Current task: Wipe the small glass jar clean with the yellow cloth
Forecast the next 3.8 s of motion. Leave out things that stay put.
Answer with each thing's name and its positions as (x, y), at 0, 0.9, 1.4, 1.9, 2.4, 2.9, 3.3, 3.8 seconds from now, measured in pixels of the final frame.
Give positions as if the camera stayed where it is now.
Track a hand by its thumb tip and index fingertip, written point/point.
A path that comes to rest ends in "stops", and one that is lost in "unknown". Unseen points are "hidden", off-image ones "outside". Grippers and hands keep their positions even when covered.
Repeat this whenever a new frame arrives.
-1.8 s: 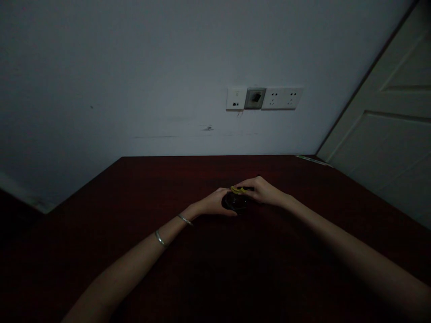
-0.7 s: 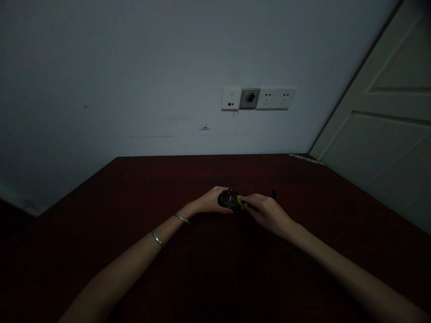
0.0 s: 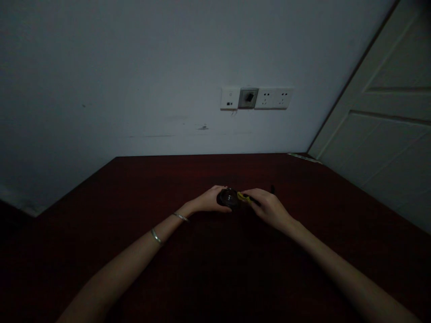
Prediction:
yellow cloth with dark backing: (245, 198) (245, 201) (247, 205) (244, 205) (233, 209) (233, 210) (247, 206) hidden
right hand: (249, 200)/(240, 196) (249, 203)/(241, 199) (246, 205)/(240, 201) (248, 208)/(239, 203) (235, 209)/(227, 206) (236, 209)/(224, 211) (252, 205)/(240, 205) (236, 208)/(224, 208)

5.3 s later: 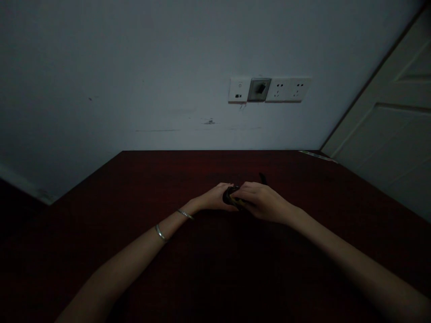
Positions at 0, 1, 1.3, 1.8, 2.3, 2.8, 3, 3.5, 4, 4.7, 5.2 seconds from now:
small glass jar: (232, 195) (236, 198) (237, 200) (238, 199) (238, 199) (238, 199) (238, 199) (238, 199) (245, 202) stops
yellow cloth with dark backing: (237, 201) (265, 200) (277, 198) (250, 187) (234, 180) (220, 169) (220, 173) (225, 182) (235, 186) (236, 189) (235, 193)
left hand: (236, 212)/(238, 192) (236, 213)/(238, 189) (237, 215)/(236, 186) (226, 193)/(231, 173) (234, 180)/(236, 171) (223, 165)/(220, 163) (225, 167)/(222, 164) (228, 186)/(232, 178) (232, 193)/(244, 188) (228, 193)/(244, 184) (222, 199)/(239, 191)
right hand: (242, 203)/(232, 200) (263, 201)/(255, 195) (269, 184)/(268, 178) (252, 170)/(252, 168) (238, 169)/(240, 165) (251, 196)/(251, 176) (248, 205)/(250, 180) (243, 216)/(245, 183) (245, 215)/(246, 184) stops

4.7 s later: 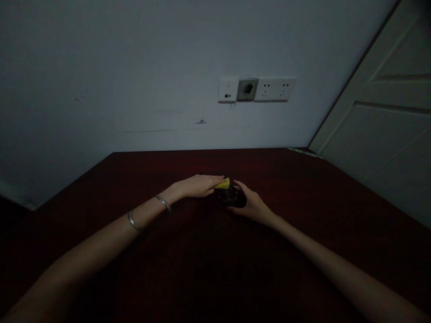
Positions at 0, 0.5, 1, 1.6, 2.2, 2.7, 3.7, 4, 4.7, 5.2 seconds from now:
yellow cloth with dark backing: (221, 184) (220, 188) (220, 195) (223, 202) (205, 197) (220, 194) (231, 185) (233, 200) (220, 181) (222, 185)
left hand: (213, 189)/(228, 180) (207, 194)/(224, 186) (203, 203)/(223, 192) (209, 216)/(224, 199) (204, 195)/(215, 188) (215, 201)/(224, 188) (224, 189)/(238, 182) (219, 200)/(238, 201) (203, 183)/(223, 181) (214, 188)/(226, 185)

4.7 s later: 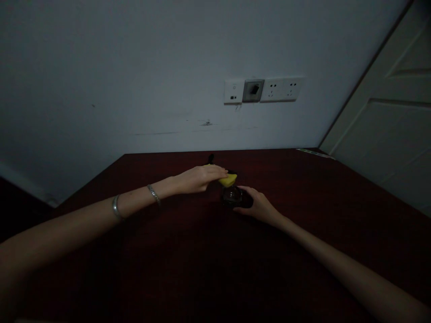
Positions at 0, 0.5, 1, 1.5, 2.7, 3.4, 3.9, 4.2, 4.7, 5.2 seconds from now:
yellow cloth with dark backing: (226, 180) (228, 185) (224, 193) (229, 180) (229, 181) (227, 184) (226, 185) (228, 190) (227, 192) (225, 197)
left hand: (209, 181)/(229, 180) (220, 187)/(232, 185) (213, 197)/(229, 197) (221, 183)/(232, 182) (238, 183)/(241, 181) (238, 188)/(241, 182) (239, 192)/(241, 186) (239, 197)/(243, 191) (238, 201)/(242, 194) (232, 208)/(240, 199)

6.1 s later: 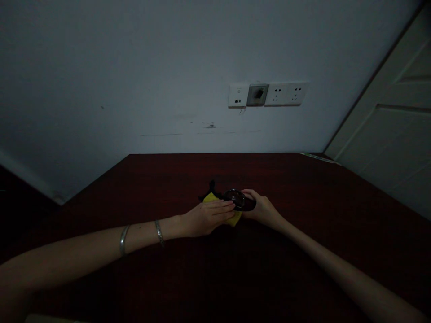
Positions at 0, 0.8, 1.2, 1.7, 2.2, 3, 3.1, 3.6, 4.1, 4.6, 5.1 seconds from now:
small glass jar: (234, 199) (234, 200) (235, 201) (233, 204) (232, 200) (232, 200) (232, 200) (234, 199) (236, 190) (229, 174) (229, 177)
yellow cloth with dark backing: (221, 207) (234, 171) (245, 170) (242, 176) (242, 175) (266, 164) (268, 163) (269, 166) (269, 166) (262, 169) (254, 164)
left hand: (222, 220)/(237, 215) (231, 155)/(237, 157) (241, 152)/(247, 155) (239, 158)/(245, 161) (239, 158)/(245, 158) (240, 185)/(238, 173) (241, 199)/(238, 178) (232, 217)/(243, 185) (241, 207)/(241, 183) (238, 185)/(228, 165) (239, 191)/(226, 166)
right hand: (240, 213)/(240, 193) (238, 214)/(239, 188) (239, 214)/(238, 187) (237, 216)/(237, 187) (252, 178)/(250, 156) (261, 154)/(259, 155) (264, 153)/(263, 155) (265, 155)/(265, 156) (267, 155)/(267, 155) (255, 165)/(255, 157) (255, 170)/(242, 156)

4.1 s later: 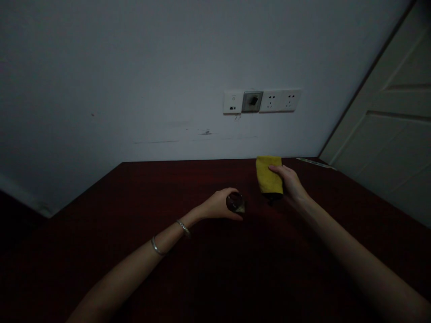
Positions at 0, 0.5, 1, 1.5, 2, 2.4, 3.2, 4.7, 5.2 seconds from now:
small glass jar: (235, 203) (227, 187) (229, 193) (227, 194) (226, 197) (225, 198) (226, 199) (225, 196) (223, 193)
yellow cloth with dark backing: (269, 177) (262, 181) (255, 179) (250, 183) (246, 188) (248, 194) stops
left hand: (242, 222)/(240, 195) (238, 199)/(226, 176) (239, 208)/(224, 179) (237, 211)/(222, 180) (241, 215)/(226, 182) (243, 220)/(226, 181) (244, 218)/(225, 182) (244, 216)/(224, 177) (243, 214)/(222, 176)
right hand: (267, 166)/(266, 166) (255, 178)/(254, 168) (256, 186)/(242, 170) (252, 190)/(239, 177) (244, 197)/(236, 184) (248, 202)/(238, 190) (249, 203)/(238, 194) (252, 201)/(240, 187) (249, 202)/(237, 187)

